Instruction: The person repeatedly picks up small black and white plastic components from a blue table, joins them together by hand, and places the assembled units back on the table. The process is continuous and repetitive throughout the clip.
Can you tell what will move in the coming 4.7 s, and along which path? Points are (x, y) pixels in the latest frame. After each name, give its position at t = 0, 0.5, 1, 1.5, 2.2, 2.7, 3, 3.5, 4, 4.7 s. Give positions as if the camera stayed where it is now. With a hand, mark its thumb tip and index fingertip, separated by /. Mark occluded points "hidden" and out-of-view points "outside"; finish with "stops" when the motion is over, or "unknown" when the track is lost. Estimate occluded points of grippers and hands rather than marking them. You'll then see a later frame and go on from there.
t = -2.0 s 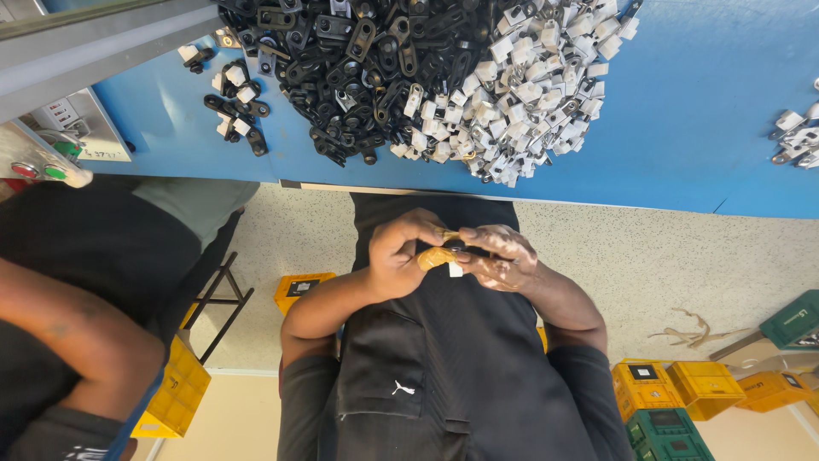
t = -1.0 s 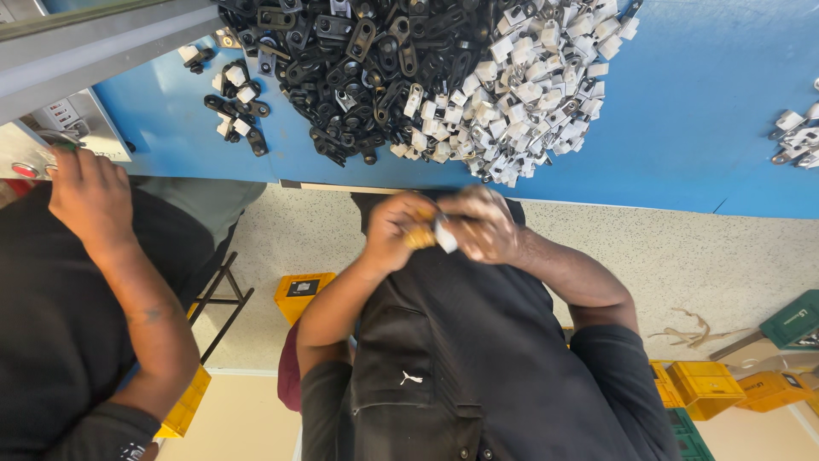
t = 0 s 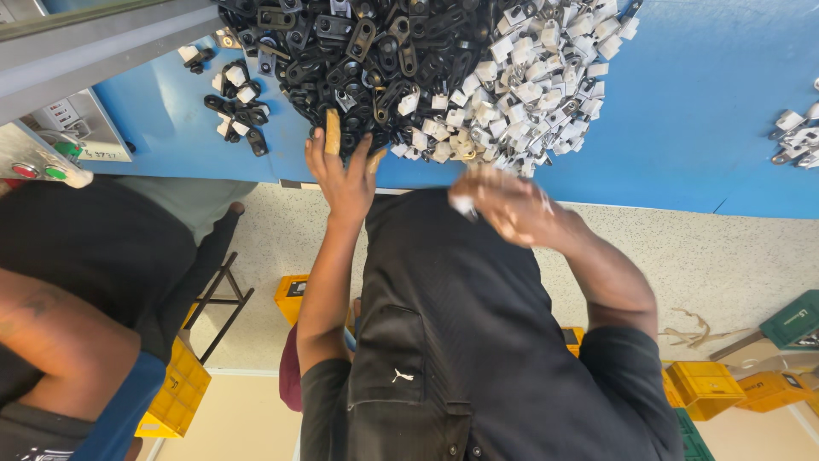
black oval plastic link: (351, 143) (406, 191) (430, 245) (434, 265) (442, 278) (456, 281) (457, 283) (453, 287) (449, 292) (293, 147)
white plastic clip: (463, 205) (455, 235) (445, 239) (447, 268) (456, 281) (454, 285) (453, 288) (451, 293) (454, 306) (308, 155)
left hand: (375, 155)/(370, 143) (404, 198)/(400, 173) (422, 237)/(432, 224) (435, 269)/(434, 261) (435, 296)/(423, 266) (445, 298)/(431, 286) (450, 309)/(433, 291) (444, 285)/(431, 269) (437, 305)/(428, 291) (297, 158)/(290, 154)
right hand: (483, 214)/(455, 204) (462, 241)/(454, 222) (449, 236)/(454, 229) (446, 269)/(453, 260) (455, 272)/(464, 273) (460, 305)/(466, 292) (455, 299)/(475, 288) (445, 284)/(453, 277) (445, 308)/(471, 298) (451, 183)/(461, 152)

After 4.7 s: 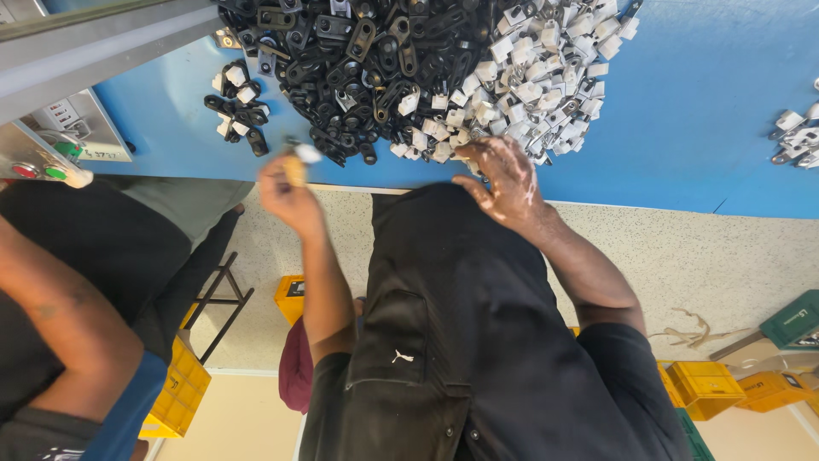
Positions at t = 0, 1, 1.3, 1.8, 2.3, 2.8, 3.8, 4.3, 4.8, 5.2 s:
black oval plastic link: (293, 146) (274, 144) (274, 144) (274, 144) (274, 144) (274, 144) (274, 144) (274, 144) (274, 144) hidden
white plastic clip: (307, 154) (266, 144) stops
black oval plastic link: hidden (389, 196) (415, 229) (430, 255) (433, 253) (437, 258) (423, 267) (420, 261) (424, 229) (284, 152)
white plastic clip: hidden (452, 261) (453, 245) (448, 252) (442, 260) (454, 263) (436, 281) (430, 273) (428, 243) (299, 159)
left hand: (296, 157)/(290, 153) (368, 191)/(384, 176) (402, 223)/(420, 207) (429, 258)/(426, 235) (425, 271)/(415, 239) (418, 270)/(405, 261) (428, 293)/(407, 256) (408, 276)/(411, 232) (403, 259)/(396, 240) (295, 163)/(281, 160)
right hand: (450, 182)/(460, 151) (472, 264)/(447, 254) (456, 254)/(454, 235) (442, 256)/(442, 247) (438, 261)/(443, 240) (445, 279)/(453, 257) (438, 268)/(438, 258) (430, 262)/(448, 268) (423, 238)/(429, 231) (415, 206)/(407, 173)

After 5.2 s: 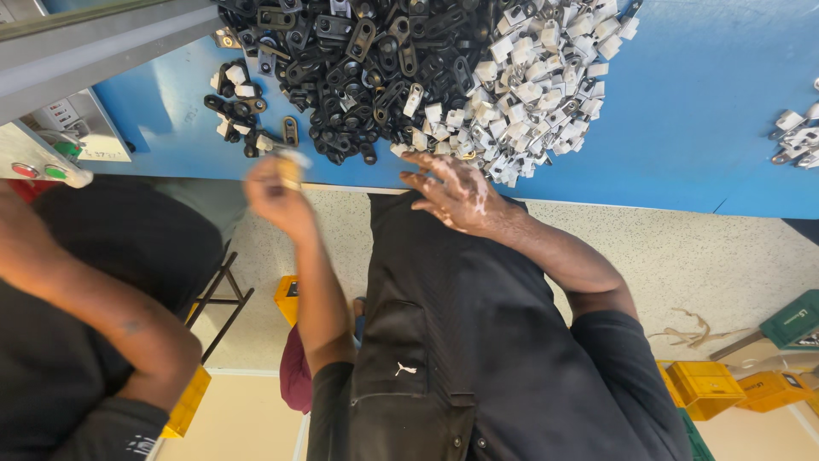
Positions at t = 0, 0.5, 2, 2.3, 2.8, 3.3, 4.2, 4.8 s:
black oval plastic link: (290, 131) (290, 131) (411, 247) (399, 264) (418, 263) (428, 264) (446, 278) (441, 279)
white plastic clip: hidden hidden (422, 240) (425, 249) (429, 265) (442, 274) hidden hidden
left hand: (293, 163)/(278, 160) (228, 107)/(197, 89) (395, 246)/(405, 215) (398, 252)/(413, 243) (422, 263)/(416, 254) (418, 285)/(413, 255) (430, 299)/(408, 274) (420, 292)/(412, 279)
right hand: (413, 205)/(404, 172) (449, 201)/(443, 164) (419, 243)/(428, 233) (423, 267)/(428, 260) (430, 261)/(439, 253) (443, 265)/(444, 252) (448, 308)/(460, 292) (434, 300)/(460, 288)

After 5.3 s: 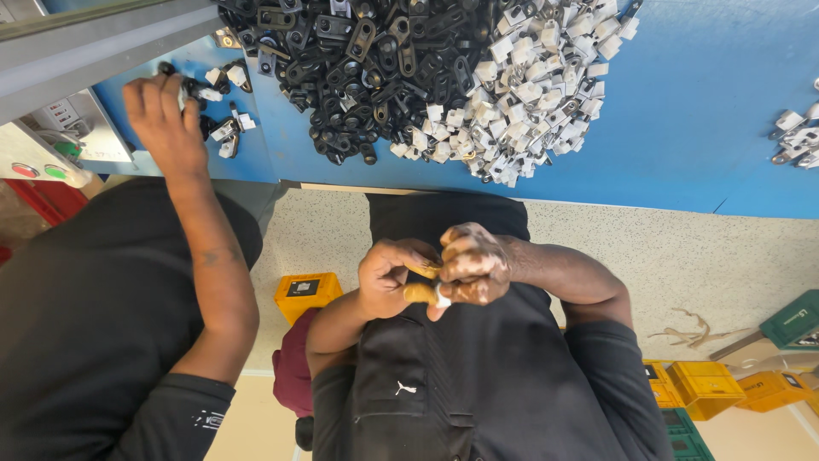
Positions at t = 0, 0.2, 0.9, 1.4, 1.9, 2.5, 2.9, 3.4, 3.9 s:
black oval plastic link: (436, 277) (437, 279) (228, 114) stops
white plastic clip: (443, 297) (442, 295) (232, 119) stops
black oval plastic link: hidden hidden hidden (317, 135) (307, 143) (361, 196) (407, 240) (419, 271) (428, 262)
white plastic clip: hidden hidden hidden hidden (446, 215) (438, 230) (421, 249) (428, 263) (435, 276)
left hand: (426, 301)/(413, 266) (421, 290)/(406, 283) (231, 144)/(221, 136) (325, 152)/(322, 134) (310, 153)/(291, 130) (349, 201)/(343, 191) (393, 247)/(406, 226) (417, 270)/(419, 252) (415, 281)/(408, 251)
right hand: (437, 295)/(454, 289) (436, 306)/(452, 288) (452, 190)/(458, 167) (439, 127)/(430, 96) (454, 204)/(441, 194) (446, 231)/(445, 225) (427, 249)/(426, 242) (438, 274)/(435, 267) (434, 272)/(442, 271)

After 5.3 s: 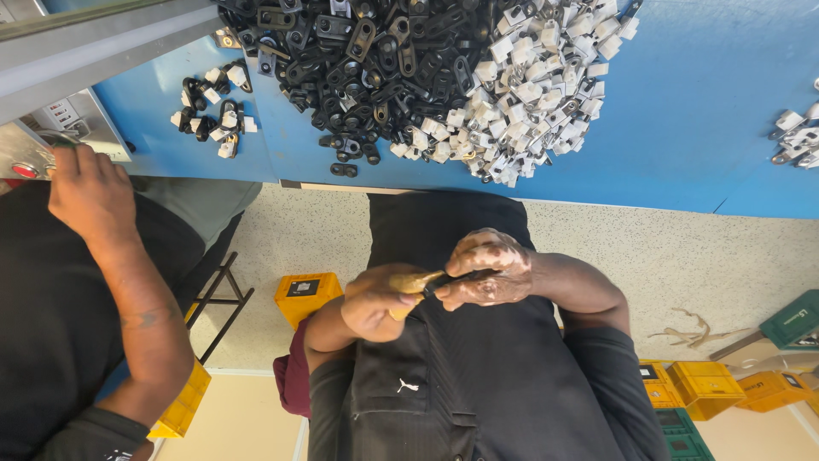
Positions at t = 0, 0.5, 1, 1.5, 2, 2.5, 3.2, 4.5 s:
black oval plastic link: (436, 284) (433, 284) (430, 285) (206, 121) (198, 123) stops
white plastic clip: hidden (442, 309) (442, 295) (214, 125) hidden hidden hidden hidden
black oval plastic link: hidden hidden hidden hidden (325, 139) (354, 184) (407, 222) (436, 271)
white plastic clip: hidden hidden hidden hidden hidden hidden (459, 255) (450, 275)
left hand: (421, 300)/(411, 296) (433, 320)/(423, 277) (422, 307)/(422, 268) (219, 156)/(205, 147) (334, 148)/(322, 135) (339, 187)/(340, 167) (388, 232)/(399, 207) (428, 283)/(427, 275)
right hand: (449, 307)/(452, 289) (443, 296)/(457, 298) (435, 282)/(441, 278) (449, 178)/(455, 154) (431, 142)/(421, 123) (427, 144)/(420, 129) (450, 273)/(442, 255) (441, 277)/(460, 270)

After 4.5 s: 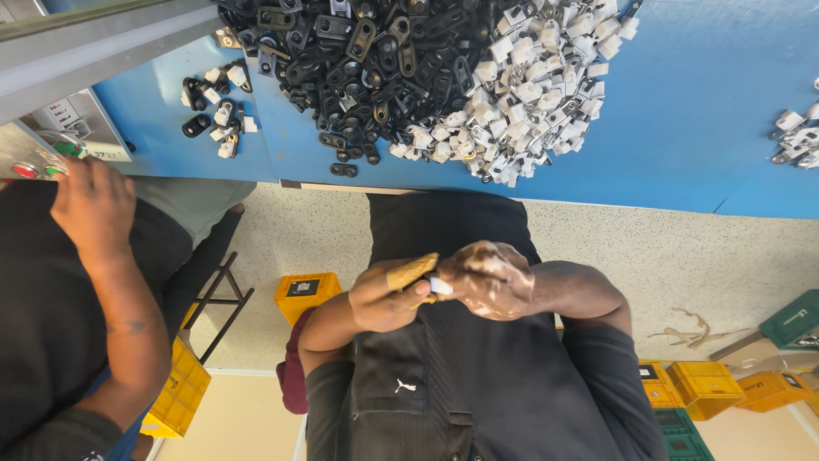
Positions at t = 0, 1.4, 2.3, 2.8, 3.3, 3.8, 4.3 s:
black oval plastic link: (429, 279) (428, 286) (436, 298) (390, 220) (165, 70) stops
white plastic clip: (440, 286) hidden (444, 311) (403, 231) (187, 67) stops
black oval plastic link: (343, 169) (343, 169) (343, 169) (343, 169) (343, 169) (342, 170) (393, 232)
white plastic clip: hidden hidden hidden hidden hidden (421, 141) (429, 253)
left hand: (426, 285)/(425, 277) (425, 311)/(401, 285) (426, 307)/(407, 301) (389, 226)/(373, 216) (194, 130)/(176, 130) (358, 182)/(351, 171) (378, 236)/(391, 216)
right hand: (439, 279)/(459, 273) (444, 296)/(455, 294) (433, 300)/(450, 298) (413, 252)/(413, 226) (422, 190)/(426, 164) (437, 152)/(419, 132) (435, 265)/(429, 244)

